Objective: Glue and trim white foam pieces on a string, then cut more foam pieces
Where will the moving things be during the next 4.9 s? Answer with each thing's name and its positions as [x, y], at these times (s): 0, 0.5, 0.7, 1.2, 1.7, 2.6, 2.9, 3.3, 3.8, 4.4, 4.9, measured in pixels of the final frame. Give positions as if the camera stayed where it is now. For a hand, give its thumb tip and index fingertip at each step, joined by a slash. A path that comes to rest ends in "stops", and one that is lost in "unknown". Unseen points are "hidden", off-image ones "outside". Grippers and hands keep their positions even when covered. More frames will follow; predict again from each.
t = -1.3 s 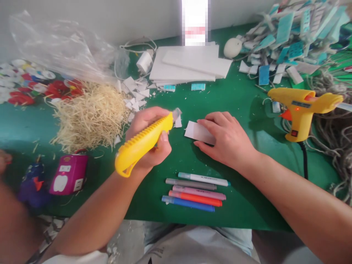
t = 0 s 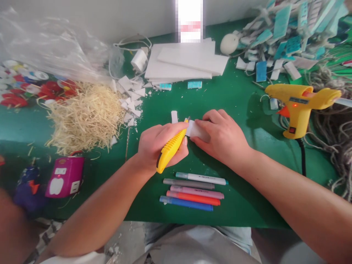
yellow utility knife: [172, 148] [172, 149] [172, 150] [172, 152] [172, 152] [171, 150] [169, 154] [165, 160] [166, 164] [161, 168] [167, 148]
left hand: [181, 137]/[191, 130] [180, 138]/[192, 131] [181, 138]/[192, 131] [181, 139]/[193, 132] [182, 137]/[193, 132] [185, 131]/[194, 129] [184, 135]/[193, 132] [181, 139]/[190, 136] [181, 142]/[191, 138] [179, 144]/[189, 142] [186, 132]/[192, 123]

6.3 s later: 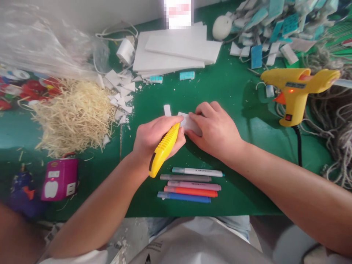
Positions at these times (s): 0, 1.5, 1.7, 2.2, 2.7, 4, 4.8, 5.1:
yellow utility knife: [166, 147] [159, 151] [160, 149] [162, 156] [162, 143] [143, 155] [134, 150] [138, 141]
white foam strip: [190, 123] [189, 124] [190, 124] [190, 123] [191, 124] [192, 125] [191, 131] [192, 129]
left hand: [180, 126]/[187, 123] [177, 130]/[186, 122] [177, 129]/[185, 123] [177, 133]/[186, 130] [183, 127]/[185, 117] [165, 129]/[172, 118] [158, 122]/[162, 110] [161, 120]/[160, 109]
right hand: [187, 128]/[190, 122] [189, 128]/[189, 122] [189, 128]/[189, 122] [188, 128]/[189, 122] [188, 128]/[189, 121] [188, 128]/[190, 121] [190, 134]/[186, 122] [192, 135]/[189, 123]

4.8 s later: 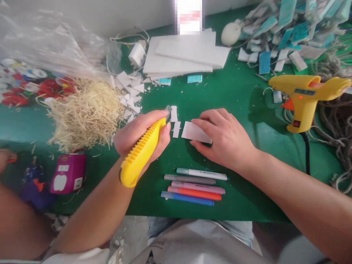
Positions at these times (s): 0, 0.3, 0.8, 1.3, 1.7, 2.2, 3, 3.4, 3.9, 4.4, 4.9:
yellow utility knife: [144, 148] [148, 140] [152, 143] [157, 147] [149, 148] [158, 148] [172, 150] [172, 151] [172, 150] [177, 151] [175, 153]
left hand: [167, 122]/[172, 112] [170, 121]/[170, 110] [172, 126]/[172, 117] [175, 131]/[178, 121] [170, 133]/[171, 120] [181, 131]/[183, 123] [188, 135]/[194, 129] [186, 135]/[191, 127] [188, 136]/[191, 127] [190, 135]/[196, 129] [188, 138]/[195, 130]
right hand: [196, 136]/[192, 123] [197, 137]/[195, 125] [198, 136]/[197, 128] [198, 137]/[198, 123] [198, 136]/[197, 126] stops

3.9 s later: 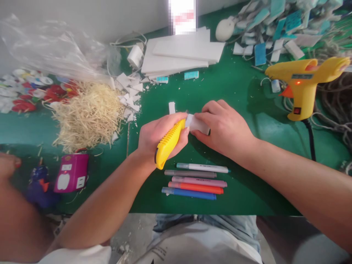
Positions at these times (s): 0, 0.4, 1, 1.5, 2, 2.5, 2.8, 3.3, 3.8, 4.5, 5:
yellow utility knife: [170, 142] [175, 142] [173, 145] [173, 144] [166, 147] [169, 144] [169, 145] [165, 139] [169, 140] [167, 146] [167, 152]
left hand: [186, 127]/[188, 118] [187, 126]/[193, 120] [185, 129]/[192, 120] [185, 127]/[192, 121] [181, 127]/[186, 119] [184, 127]/[189, 120] [184, 128]/[190, 122] [188, 123]/[188, 117] [187, 121]/[191, 117] [185, 126]/[191, 124] [183, 131]/[191, 128]

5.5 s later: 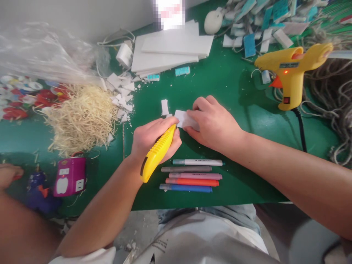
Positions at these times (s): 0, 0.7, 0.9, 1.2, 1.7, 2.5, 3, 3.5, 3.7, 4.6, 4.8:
yellow utility knife: [159, 151] [153, 148] [153, 148] [142, 150] [147, 147] [143, 152] [145, 147] [150, 146] [151, 146] [161, 162] [136, 156]
left hand: [174, 130]/[182, 125] [173, 128]/[178, 122] [173, 127]/[177, 122] [169, 126]/[173, 119] [170, 125]/[174, 120] [170, 126]/[174, 123] [171, 125]/[175, 122] [172, 126]/[178, 126] [172, 127]/[178, 126] [173, 136]/[181, 132] [162, 126]/[167, 121]

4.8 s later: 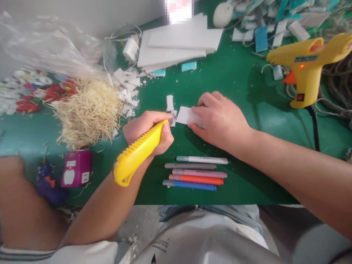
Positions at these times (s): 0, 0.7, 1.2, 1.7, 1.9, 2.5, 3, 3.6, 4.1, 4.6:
yellow utility knife: [141, 150] [164, 133] [175, 134] [171, 136] [168, 137] [165, 146] [162, 156] [165, 131] [172, 139] [160, 141]
left hand: [168, 120]/[172, 116] [183, 116]/[185, 108] [187, 114]/[187, 116] [184, 116]/[188, 116] [184, 116]/[188, 116] [180, 124]/[187, 122] [178, 129]/[185, 127] [185, 115]/[187, 107] [185, 117]/[191, 118] [181, 121]/[185, 118]

